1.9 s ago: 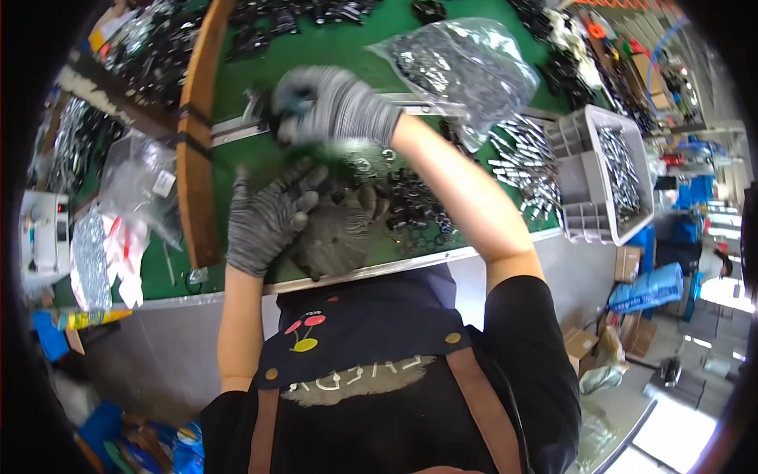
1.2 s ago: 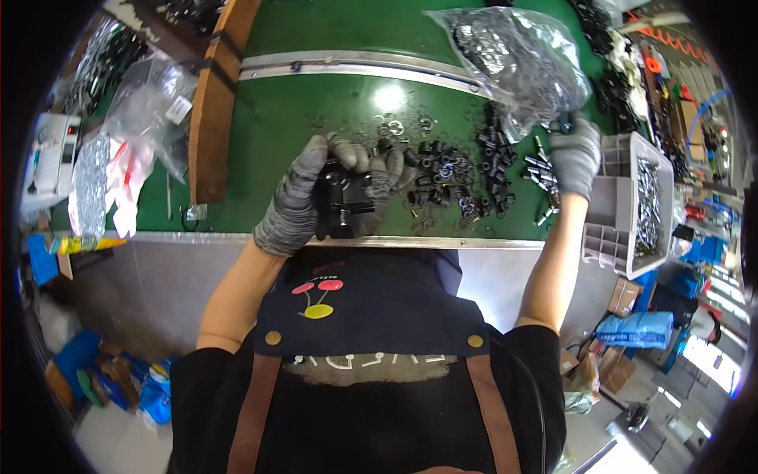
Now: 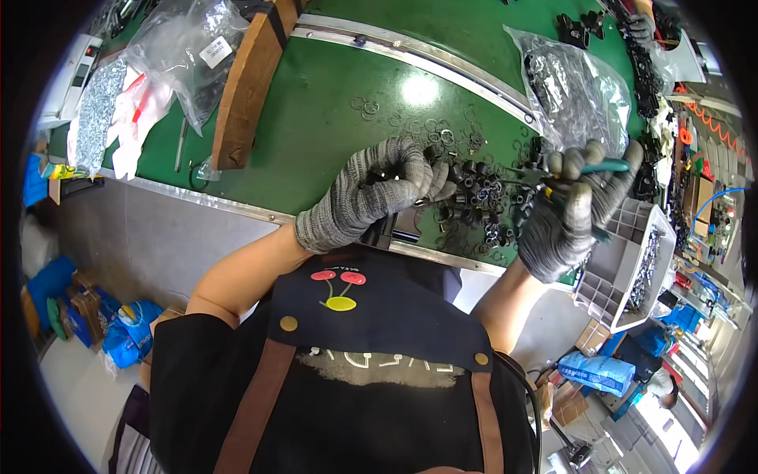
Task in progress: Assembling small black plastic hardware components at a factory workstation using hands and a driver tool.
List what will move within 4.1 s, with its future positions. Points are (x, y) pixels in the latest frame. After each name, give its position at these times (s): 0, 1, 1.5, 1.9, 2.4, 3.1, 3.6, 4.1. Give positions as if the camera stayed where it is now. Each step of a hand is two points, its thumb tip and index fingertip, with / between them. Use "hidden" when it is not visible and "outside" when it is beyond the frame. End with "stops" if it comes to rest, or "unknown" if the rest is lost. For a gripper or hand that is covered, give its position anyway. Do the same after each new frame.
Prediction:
green-handled circlip pliers: (563, 186) (520, 163) (494, 214) (429, 232) (422, 243) (418, 244) (413, 246) (413, 251)
black hinged hardware assembly: (391, 211) (385, 207) (392, 221) (396, 222) (392, 224) (389, 229) (396, 219) (398, 222)
silver metal pin: (419, 201) (416, 198) (408, 198) (415, 200) (414, 209) (406, 216) (411, 237) (413, 241)
left hand: (420, 195)/(420, 189) (407, 193)/(421, 183) (404, 176)/(423, 163) (413, 190)/(422, 160) (413, 203)/(430, 158) (408, 208)/(419, 163) (409, 227)/(415, 185) (411, 229)/(417, 186)
right hand: (587, 202)/(632, 141) (511, 146)/(556, 147) (639, 249)/(655, 147) (487, 247)/(565, 112) (508, 336)/(556, 200) (502, 391)/(563, 223) (504, 389)/(549, 145) (506, 379)/(533, 232)

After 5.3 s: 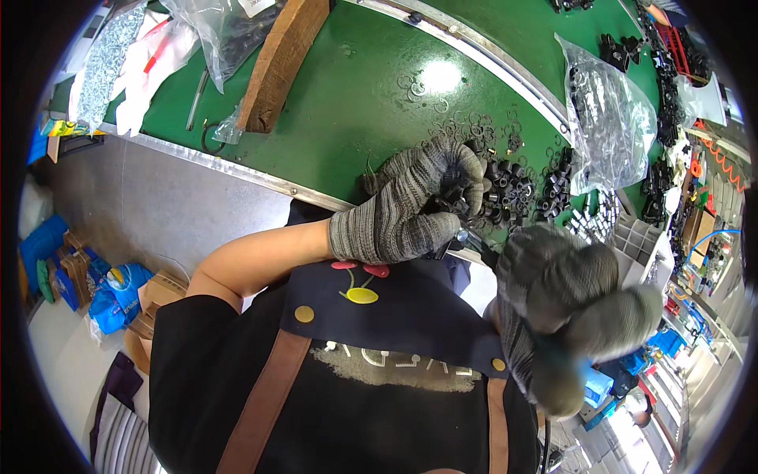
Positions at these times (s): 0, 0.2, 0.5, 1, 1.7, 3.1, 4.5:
green-handled circlip pliers: (512, 278) (511, 276) (528, 294) (588, 206) (575, 238) (504, 206) (534, 245)
black hinged hardware assembly: (448, 213) (446, 211) (445, 203) (429, 203) (435, 212) (441, 221) (444, 216)
silver metal pin: (462, 236) (460, 234) (454, 219) (442, 189) hidden (449, 204) hidden
left hand: (461, 231)/(478, 183) (460, 226)/(478, 180) (470, 225)/(484, 173) (440, 181)/(460, 141) (451, 181)/(465, 143) (457, 200)/(469, 143) (470, 238)/(483, 206)
right hand: (567, 410)/(593, 348) (544, 339)/(564, 262) (552, 350)/(572, 281) (571, 166)/(591, 142) (514, 218)/(594, 171) (473, 171)/(471, 148) (596, 253)/(683, 232)

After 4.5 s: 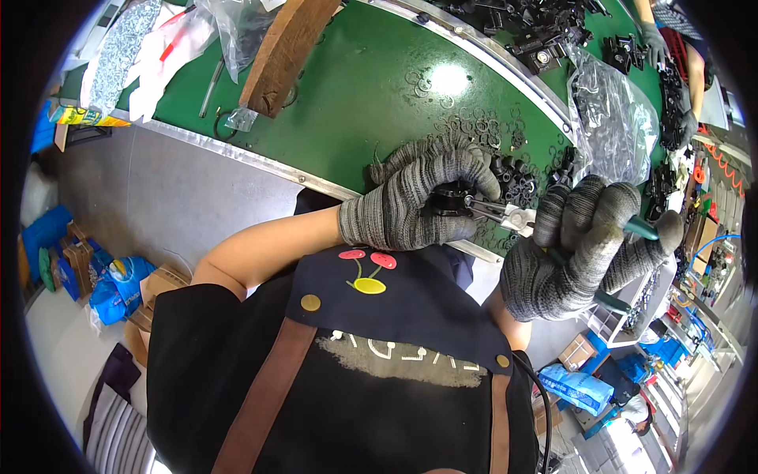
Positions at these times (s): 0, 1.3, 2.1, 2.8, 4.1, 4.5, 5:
green-handled circlip pliers: (539, 228) (578, 254) (530, 283) (575, 210) (557, 120) (538, 128) (509, 142)
black hinged hardware assembly: (450, 204) (448, 202) (473, 208) (205, 72) hidden hidden hidden
black hinged hardware assembly: hidden hidden hidden hidden (545, 39) (535, 51) (450, 150)
left hand: (476, 227)/(488, 194) (470, 218)/(479, 203) (493, 238)/(507, 188) unknown
right hand: (599, 229)/(685, 218) (624, 308)/(695, 273) (518, 271)/(637, 238) (576, 186)/(620, 170) (542, 96)/(559, 75) (538, 45)/(546, 40) (458, 134)/(476, 91)

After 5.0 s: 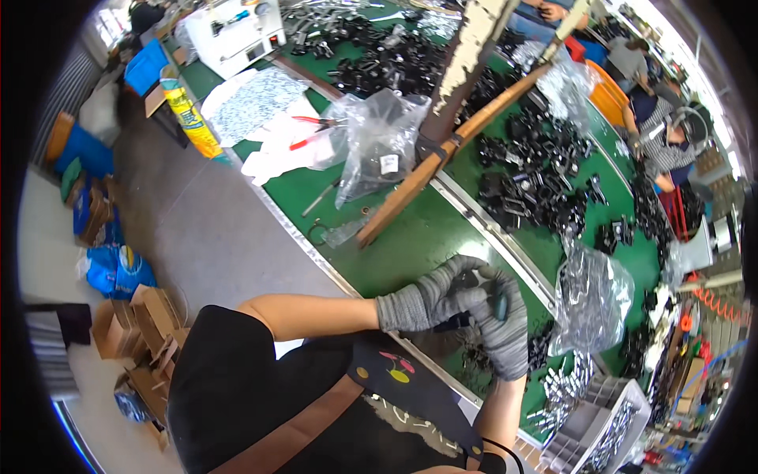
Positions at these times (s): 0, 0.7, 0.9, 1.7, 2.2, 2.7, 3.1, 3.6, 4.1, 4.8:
green-handled circlip pliers: (500, 308) hidden hidden hidden (482, 321) (555, 366) (561, 363) (524, 346) (528, 312) (514, 304)
black hinged hardware assembly: (464, 306) (512, 323) (528, 328) (527, 332) (471, 293) (469, 336) (466, 338) (456, 335) (454, 324) (459, 315)
silver metal pin: hidden hidden hidden hidden hidden hidden (554, 336) (472, 336) stops
left hand: (486, 297)/(488, 270) (397, 109)/(379, 68) (429, 110)/(403, 67) (400, 40)/(409, 36) (445, 294)/(471, 273) (477, 310)/(485, 306) (476, 308)/(494, 308) (473, 325)/(475, 326) (464, 337)/(466, 332) (464, 336)/(468, 331)
right hand: (471, 298)/(489, 275) (541, 310)/(537, 286) (558, 313)/(553, 291) (549, 334)/(548, 318) (483, 308)/(505, 284) (559, 377)/(561, 369) (554, 339)/(558, 331) (496, 351)/(562, 315) (527, 302)/(565, 307) (515, 295)/(549, 300)

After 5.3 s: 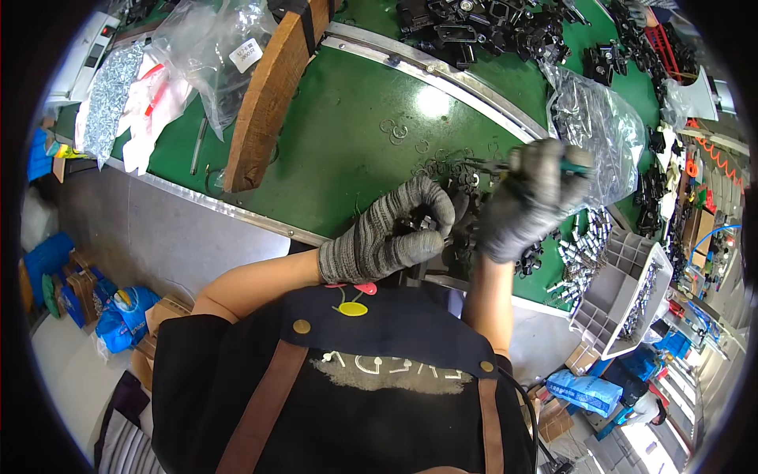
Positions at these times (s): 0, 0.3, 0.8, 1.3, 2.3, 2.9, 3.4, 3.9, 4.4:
green-handled circlip pliers: (521, 169) (529, 280) (470, 308) (460, 323) (521, 268) (516, 308) (482, 324) (475, 345) (481, 337)
black hinged hardware assembly: (415, 243) (418, 260) (417, 268) (416, 265) (411, 268) (414, 272) (421, 273) (428, 277) (433, 271)
silver metal pin: (447, 242) (433, 241) (434, 250) (432, 250) (417, 256) (420, 259) (429, 260) (442, 260) (453, 261)
left hand: (441, 240)/(446, 223) (437, 225)/(449, 213) (439, 244)/(450, 222) (440, 242)/(449, 218) (413, 233)/(444, 214) (420, 231)/(443, 220) (443, 233)/(451, 220) (451, 248)/(454, 234) (454, 252)/(461, 233)
right hand: (555, 164)/(578, 154) (653, 336)/(671, 219) (554, 373)/(587, 225) (518, 390)/(565, 273) (524, 254)/(528, 239) (561, 352)/(647, 247) (475, 372)/(557, 299) (488, 399)/(525, 321) (533, 413)/(541, 298)

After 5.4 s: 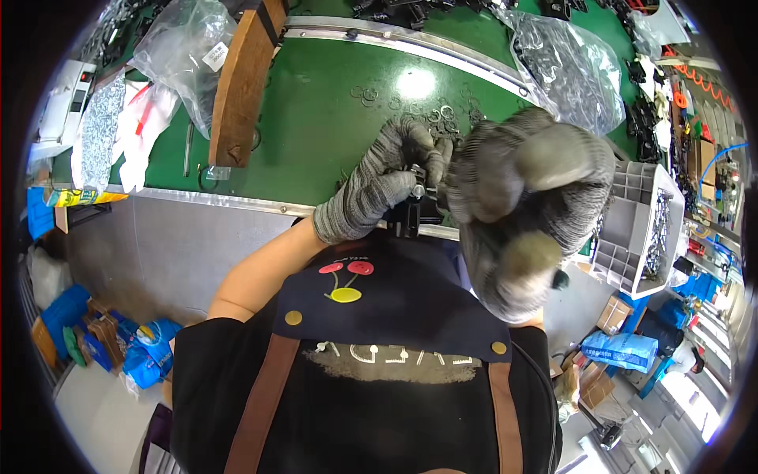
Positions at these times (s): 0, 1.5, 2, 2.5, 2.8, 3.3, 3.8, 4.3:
green-handled circlip pliers: (509, 225) (488, 215) (482, 166) (518, 158) (453, 185) (493, 199) (496, 211) (479, 168)
black hinged hardware assembly: (410, 206) (424, 205) (418, 203) (412, 201) (412, 209) (418, 203) (418, 203) (375, 167)
silver metal pin: (418, 191) (437, 194) (427, 190) (417, 186) hidden hidden hidden hidden
left hand: (425, 181)/(437, 142) (433, 188)/(441, 152) (430, 193)/(432, 154) (409, 166)/(434, 147) (430, 180)/(437, 149) (426, 193)/(440, 153) (438, 199)/(441, 164) (348, 103)/(394, 116)
right hand: (541, 304)/(528, 138) (550, 268)/(549, 170) (419, 206)/(439, 124) (506, 146)/(510, 135) (435, 188)/(448, 163) (518, 191)/(600, 151) (535, 188)/(584, 144) (462, 161)/(480, 119)

